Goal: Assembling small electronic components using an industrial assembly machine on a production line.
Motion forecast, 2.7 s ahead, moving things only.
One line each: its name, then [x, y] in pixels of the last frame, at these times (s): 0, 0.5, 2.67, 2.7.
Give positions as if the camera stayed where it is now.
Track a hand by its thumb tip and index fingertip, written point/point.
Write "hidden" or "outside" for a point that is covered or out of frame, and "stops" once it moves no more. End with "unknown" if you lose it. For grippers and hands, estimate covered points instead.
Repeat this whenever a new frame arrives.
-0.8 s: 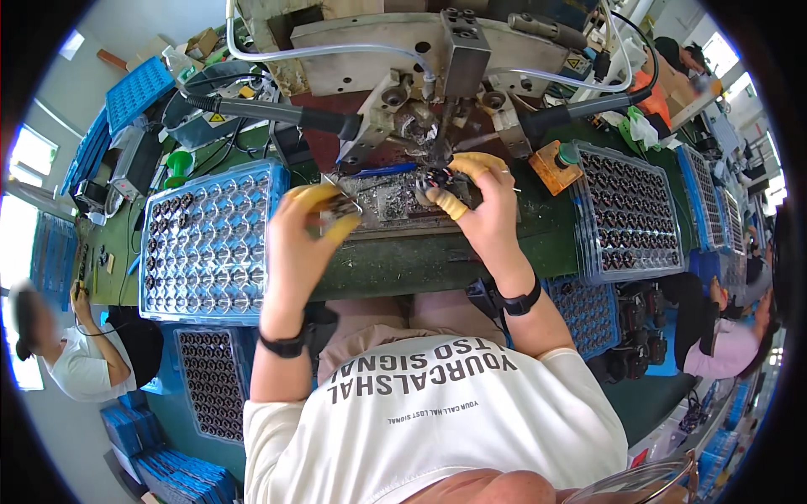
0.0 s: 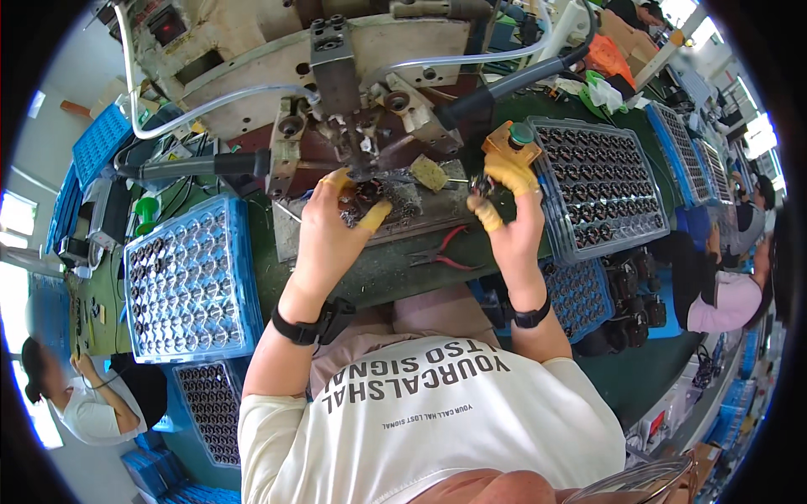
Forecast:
black ring stator with copper windings: [483, 185] [508, 165] hidden hidden
right hand: [473, 195]/[495, 168] [490, 173]/[511, 156] [412, 259]/[407, 251] [414, 260]/[409, 251]

